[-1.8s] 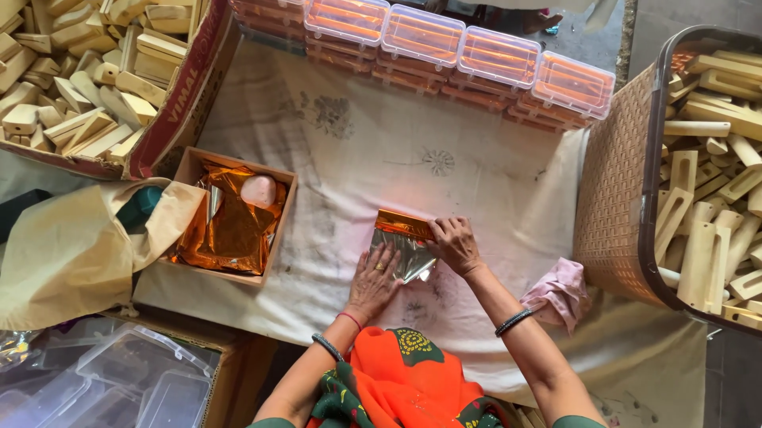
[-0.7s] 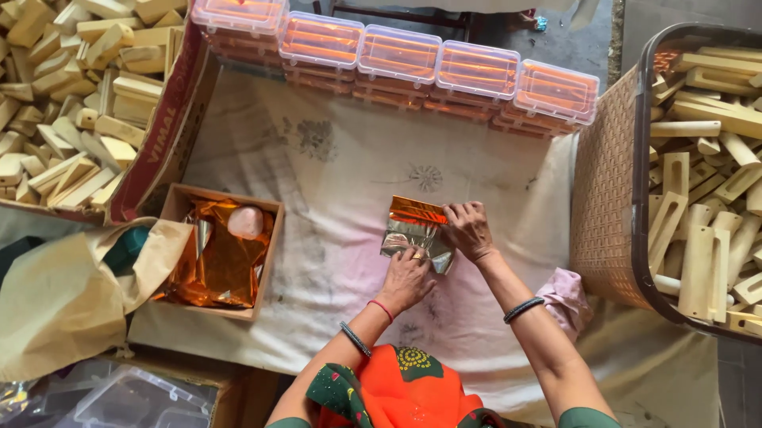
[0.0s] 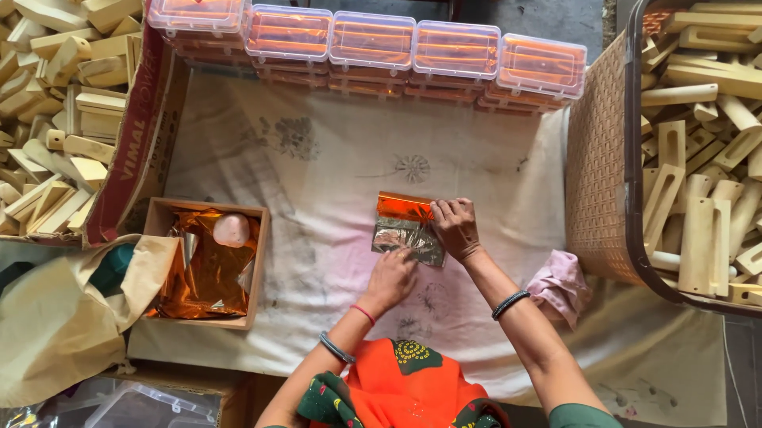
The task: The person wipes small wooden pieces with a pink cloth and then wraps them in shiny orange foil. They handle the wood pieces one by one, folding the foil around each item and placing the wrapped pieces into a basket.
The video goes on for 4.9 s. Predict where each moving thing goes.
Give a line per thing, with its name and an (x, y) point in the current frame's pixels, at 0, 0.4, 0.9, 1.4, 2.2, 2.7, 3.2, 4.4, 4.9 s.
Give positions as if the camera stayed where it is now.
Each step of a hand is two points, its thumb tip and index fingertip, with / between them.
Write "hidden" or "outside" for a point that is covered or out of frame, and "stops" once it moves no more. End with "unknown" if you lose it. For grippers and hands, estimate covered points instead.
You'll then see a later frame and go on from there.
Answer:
orange foil-wrapped piece: (407, 219) (419, 219) (420, 213) (421, 221) (410, 218) (419, 221) (418, 221) (416, 246) (409, 248)
left hand: (414, 274)/(415, 261) (410, 212)/(414, 190) (402, 207)/(406, 199) (399, 218)/(407, 201) (409, 226)/(405, 225) (407, 214)/(409, 204) (404, 218)/(405, 211) (397, 236)/(404, 230) (394, 241)/(391, 225)
right hand: (430, 220)/(434, 201) (426, 223)/(436, 206) (437, 223)/(434, 209) (436, 229)/(431, 210) (433, 228)/(432, 207) (434, 228)/(432, 209) (432, 232)/(431, 210) (425, 259)/(428, 244) (431, 254)/(428, 236)

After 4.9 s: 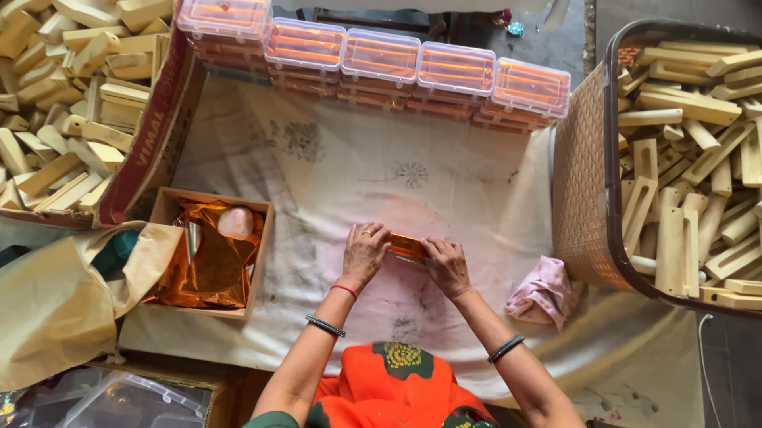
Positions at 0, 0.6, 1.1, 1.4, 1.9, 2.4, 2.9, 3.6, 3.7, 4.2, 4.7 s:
orange foil-wrapped piece: (405, 246) (399, 240) (399, 236) (447, 198) (526, 183) (524, 190) stops
slotted wooden piece: (669, 251) (669, 251) (669, 251) (669, 251) (669, 251) (669, 251) (669, 251) (669, 251) (668, 226) (678, 229) (652, 229)
left hand: (390, 244)/(388, 229) (386, 239)/(387, 227) (392, 293)/(391, 268) (390, 301)/(391, 276) (391, 300)/(392, 276) (391, 298)/(392, 274) (390, 263)/(389, 259) (378, 244)/(387, 257) stops
right hand: (425, 257)/(422, 239) (415, 250)/(413, 231) (420, 247)/(412, 227) (456, 223)/(461, 201) (519, 207)/(539, 189) (509, 232)/(549, 221) (461, 302)/(471, 281) (649, 228)/(689, 220) (633, 232)/(678, 222) (655, 221)/(665, 210) (726, 250)/outside

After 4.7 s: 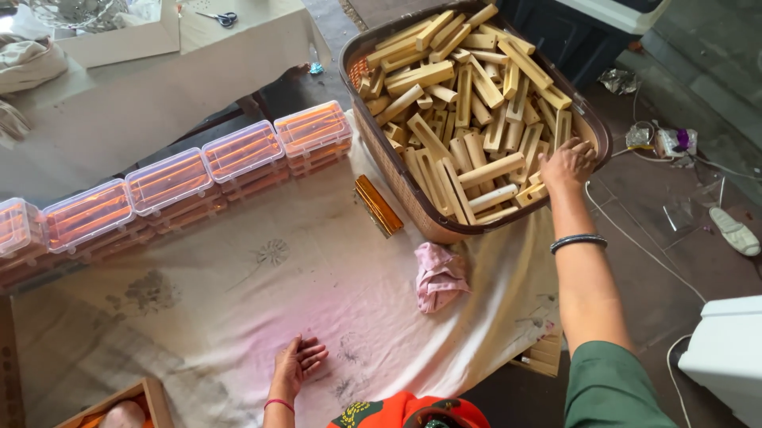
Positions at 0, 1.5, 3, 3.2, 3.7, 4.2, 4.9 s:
pink cloth: (441, 277) (441, 277) (441, 277) (441, 277) (448, 296) (349, 325) (286, 386)
slotted wooden piece: hidden (466, 176) (308, 358) (310, 365) (305, 359) (303, 357) (300, 342)
slotted wooden piece: (491, 170) (478, 161) (336, 334) (357, 310) (388, 281) stops
left hand: (297, 333)/(315, 339) (300, 335)/(319, 341) (302, 338)/(325, 329) (311, 347)/(320, 339) (298, 352)/(314, 348) (289, 353)/(312, 344) (296, 344)/(316, 342)
right hand: (541, 154)/(581, 134) (466, 170)/(468, 157) (319, 317)/(323, 320) (347, 285)/(347, 293) (439, 299)/(442, 275) (366, 315)/(359, 304) (315, 376)/(301, 369)

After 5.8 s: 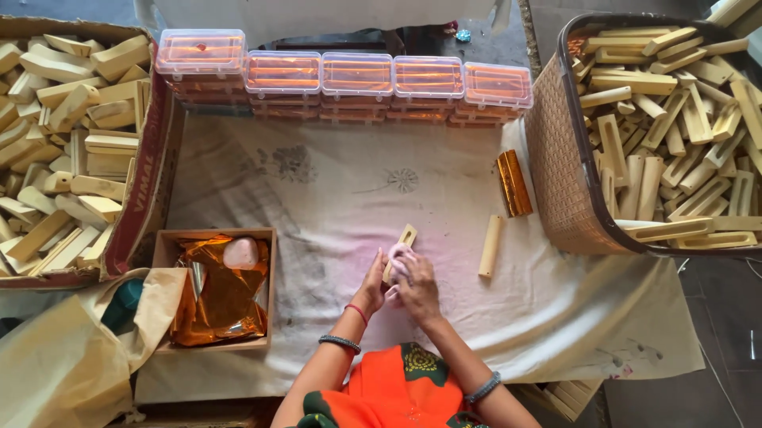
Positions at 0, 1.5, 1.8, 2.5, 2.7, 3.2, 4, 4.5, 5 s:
pink cloth: (401, 264) (401, 261) (385, 294) (386, 272) (390, 246) (389, 262) (377, 264) (368, 230) (373, 216)
slotted wooden piece: (400, 252) (394, 259) (395, 259) (393, 251) (391, 255) (394, 250) (380, 239) (378, 247) (376, 250)
left hand: (382, 247)/(402, 256) (372, 256)/(393, 257) (367, 255)/(392, 256) (366, 254)/(396, 261) (375, 257)/(390, 261) (370, 251)/(390, 247) (366, 246)/(389, 252) (365, 256)/(382, 265) (358, 250)/(381, 265)
right hand: (399, 274)/(398, 258) (402, 265)/(397, 248) (387, 294)/(382, 280) (383, 285)/(377, 271) (387, 254)/(387, 243) (388, 272)/(387, 260) (381, 269)/(376, 258) (368, 243)/(364, 227) (374, 233)/(371, 215)

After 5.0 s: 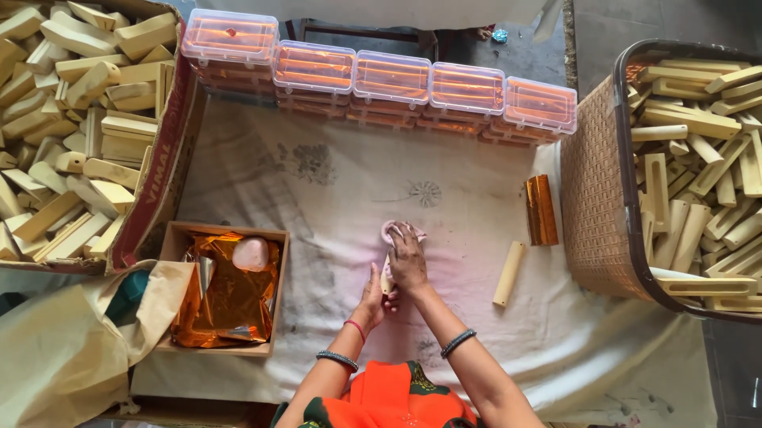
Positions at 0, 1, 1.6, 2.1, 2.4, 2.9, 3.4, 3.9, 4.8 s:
pink cloth: (395, 234) (398, 239) (417, 256) (416, 282) (408, 305) (409, 267) (397, 308) (435, 271) (418, 276)
slotted wooden piece: (391, 264) (395, 267) (403, 253) (405, 258) (392, 260) (405, 262) (391, 253) (417, 262) (407, 257)
left hand: (372, 262)/(394, 280) (382, 262)/(402, 281) (402, 267)/(421, 273) (398, 260)/(419, 258) (395, 258)/(400, 252) (390, 250)/(411, 254) (380, 245)/(399, 253) (412, 257)/(423, 271) (398, 256)/(412, 267)
right hand: (391, 247)/(390, 228) (393, 246)/(389, 231) (412, 258)/(421, 242) (405, 286)/(416, 266) (399, 301)/(408, 283) (402, 274)/(403, 254) (391, 315)/(387, 298) (432, 260)/(434, 251) (413, 269)/(418, 258)

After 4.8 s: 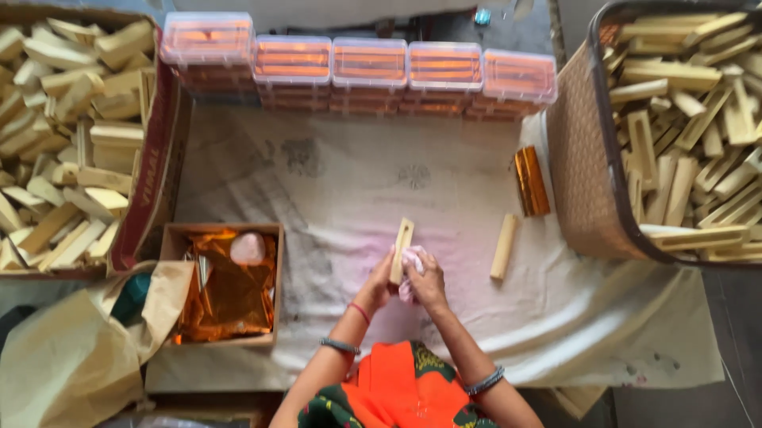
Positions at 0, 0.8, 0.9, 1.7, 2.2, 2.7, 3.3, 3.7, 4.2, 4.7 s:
pink cloth: (412, 266) (410, 247) (401, 268) (393, 287) (401, 252) (393, 271) (415, 254) (391, 282) (387, 299) (388, 294)
slotted wooden piece: (401, 250) (396, 253) (396, 252) (403, 259) (399, 260) (399, 265) (399, 263) (400, 260) (405, 263) (396, 249)
left hand: (392, 249)/(407, 259) (381, 250)/(396, 251) (379, 249)/(396, 250) (381, 253)/(396, 255) (379, 255)/(393, 265) (371, 255)/(393, 259) (378, 255)/(397, 256) (375, 253)/(397, 258) (387, 264)/(397, 254) (384, 253)/(394, 240)
right hand: (406, 260)/(412, 249) (405, 255)/(399, 242) (398, 272)/(390, 258) (388, 291)/(383, 275) (399, 257)/(393, 248) (392, 282)/(384, 266) (411, 260)/(408, 248) (389, 289)/(384, 280) (387, 304)/(378, 293) (387, 300)/(381, 285)

